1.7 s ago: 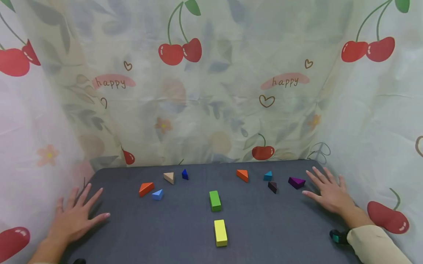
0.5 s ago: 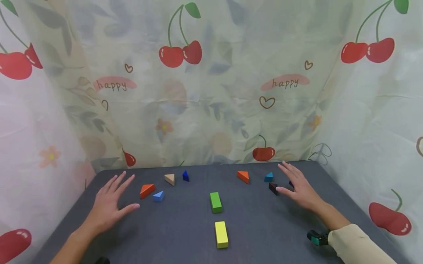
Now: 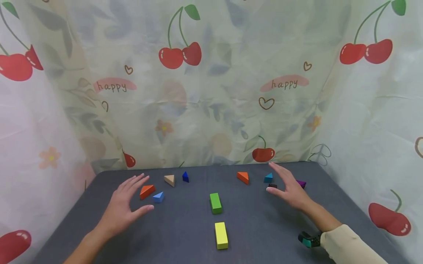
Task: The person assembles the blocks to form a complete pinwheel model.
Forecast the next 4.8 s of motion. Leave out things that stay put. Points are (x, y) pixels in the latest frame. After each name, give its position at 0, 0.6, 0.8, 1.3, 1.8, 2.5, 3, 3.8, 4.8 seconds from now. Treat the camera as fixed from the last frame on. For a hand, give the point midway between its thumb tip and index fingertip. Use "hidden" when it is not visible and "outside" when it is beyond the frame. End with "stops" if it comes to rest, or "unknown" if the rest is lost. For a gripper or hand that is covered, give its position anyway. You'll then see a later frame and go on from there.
yellow rectangular block: (221, 235) (221, 235) (221, 235) (221, 235) (221, 235) (221, 236) (221, 233) (217, 227) (214, 225)
left hand: (154, 189) (170, 196) (179, 200) (198, 212) (207, 224) (220, 231) (220, 229) (216, 221) (214, 219)
right hand: (266, 174) (253, 174) (247, 177) (236, 185) (226, 191) (217, 197) (216, 197) (216, 196) (215, 200)

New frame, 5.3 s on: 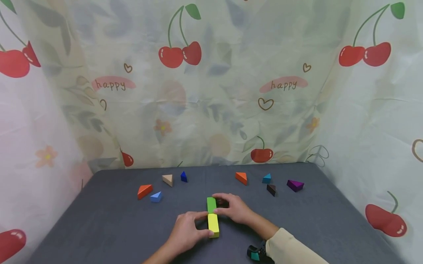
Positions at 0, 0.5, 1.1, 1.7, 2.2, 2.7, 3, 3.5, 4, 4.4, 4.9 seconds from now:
left hand: (212, 219) (213, 220) (214, 211) stops
right hand: (213, 200) (213, 200) (214, 199) (216, 197) (219, 195) (229, 183) (237, 176) (254, 174) (266, 180) (268, 183) (266, 185)

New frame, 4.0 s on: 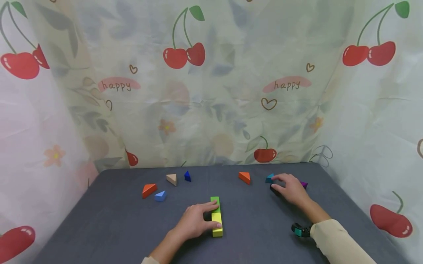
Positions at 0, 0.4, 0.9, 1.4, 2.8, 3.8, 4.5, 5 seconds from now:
dark brown triangular block: (274, 188) (275, 188) (274, 187) (270, 185) (237, 183) (223, 193) (223, 193) (219, 193)
right hand: (270, 180) (272, 183) (270, 185) (266, 183) (236, 180) (221, 188) (224, 186) (219, 186)

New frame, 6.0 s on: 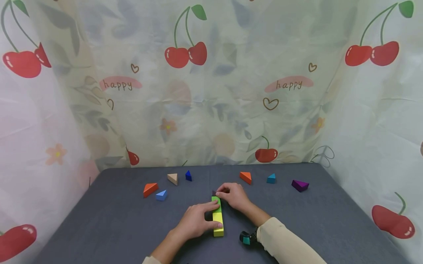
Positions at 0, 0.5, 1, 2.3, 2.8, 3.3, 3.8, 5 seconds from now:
right hand: (216, 191) (216, 192) (215, 191) (216, 192) (222, 189) (229, 181) (236, 173) (242, 176)

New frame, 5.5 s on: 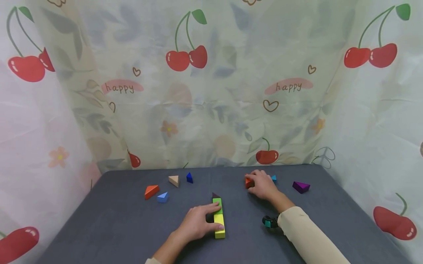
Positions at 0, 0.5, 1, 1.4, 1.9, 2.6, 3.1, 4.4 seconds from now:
orange triangular block: (249, 182) (246, 184) (246, 185) (244, 184) (237, 178) (226, 180) (221, 188) (218, 194)
right hand: (246, 180) (247, 181) (246, 183) (243, 182) (236, 178) (226, 180) (221, 187) (219, 189)

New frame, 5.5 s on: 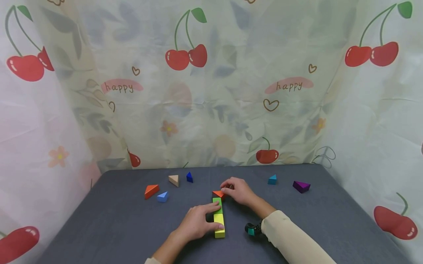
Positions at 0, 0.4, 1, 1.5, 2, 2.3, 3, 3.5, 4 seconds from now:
teal triangular block: (272, 180) (272, 180) (272, 180) (272, 180) (272, 180) (272, 179) (270, 178) (261, 174) (249, 173)
right hand: (221, 187) (228, 182) (246, 171) (259, 169) (263, 174) (266, 176) (267, 176) (259, 172) (245, 172)

